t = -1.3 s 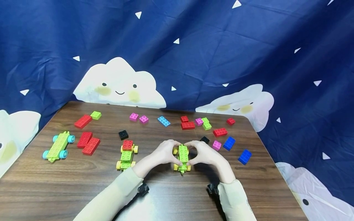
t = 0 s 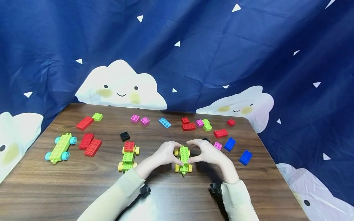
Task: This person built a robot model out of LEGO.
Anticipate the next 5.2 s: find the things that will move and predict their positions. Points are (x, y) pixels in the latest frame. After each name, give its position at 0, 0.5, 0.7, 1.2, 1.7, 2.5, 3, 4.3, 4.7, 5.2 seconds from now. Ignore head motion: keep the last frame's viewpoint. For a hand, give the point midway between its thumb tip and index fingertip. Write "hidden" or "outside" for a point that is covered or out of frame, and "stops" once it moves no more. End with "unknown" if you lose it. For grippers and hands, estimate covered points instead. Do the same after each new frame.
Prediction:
small square red brick: (231, 122) (231, 122) (231, 122) (231, 122) (231, 122) (231, 121) (231, 121) (225, 116) (215, 118) (199, 128)
right hand: (191, 151) (219, 126) (230, 118) (240, 113) (238, 116) (236, 121) (236, 124) (229, 119) (219, 121) (203, 130)

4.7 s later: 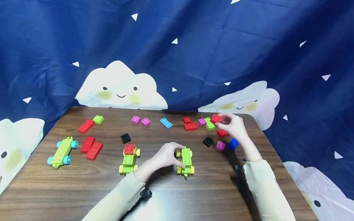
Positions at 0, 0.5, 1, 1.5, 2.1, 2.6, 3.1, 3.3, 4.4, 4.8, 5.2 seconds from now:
small square red brick: (216, 118) (199, 130) (189, 138) (187, 143) (186, 145) (187, 146) (187, 147) stops
left hand: (189, 157) (189, 154) (188, 141) (189, 142) (189, 143) (190, 145) (190, 146) (190, 147) stops
right hand: (222, 120) (205, 130) (195, 138) (193, 143) (192, 145) (193, 146) (193, 146) (193, 147) (192, 149) stops

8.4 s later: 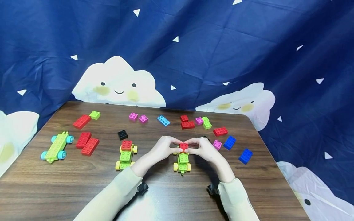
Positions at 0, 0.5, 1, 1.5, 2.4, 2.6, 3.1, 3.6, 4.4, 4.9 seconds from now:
green toy car with yellow wheels: (183, 160) (183, 160) (183, 160) (183, 160) (185, 160) (187, 159) (198, 158) (205, 159) stops
small square red brick: (184, 147) (184, 147) (183, 147) (184, 147) (186, 147) (188, 146) (199, 144) (206, 145) stops
left hand: (187, 146) (187, 146) (187, 147) (186, 146) (188, 147) (191, 146) (201, 145) (208, 145) stops
right hand: (188, 147) (188, 147) (188, 147) (188, 148) (190, 148) (192, 147) (202, 145) (210, 146) stops

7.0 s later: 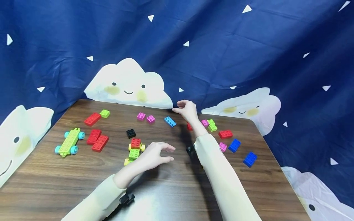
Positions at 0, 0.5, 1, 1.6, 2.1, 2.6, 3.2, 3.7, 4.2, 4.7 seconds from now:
long light blue brick: (170, 122) (170, 122) (170, 121) (170, 121) (170, 122) (170, 120) (166, 116) (170, 131) (172, 146) (175, 160)
left hand: (179, 154) (177, 152) (177, 152) (177, 153) (176, 153) (176, 152) (173, 144) (164, 132) (170, 144) (172, 158)
right hand: (179, 106) (177, 115) (176, 122) (176, 124) (177, 125) (177, 122) (174, 119) (179, 134) (180, 148) (183, 161)

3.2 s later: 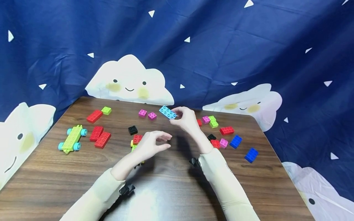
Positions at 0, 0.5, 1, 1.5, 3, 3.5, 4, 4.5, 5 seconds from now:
long light blue brick: (168, 112) (172, 127) (174, 142) (177, 156) (174, 177) stops
left hand: (175, 141) (166, 129) (172, 140) (174, 155) (171, 178) (171, 178) (172, 179) (172, 180) (172, 173)
right hand: (176, 116) (181, 130) (182, 144) (185, 158) (183, 179) stops

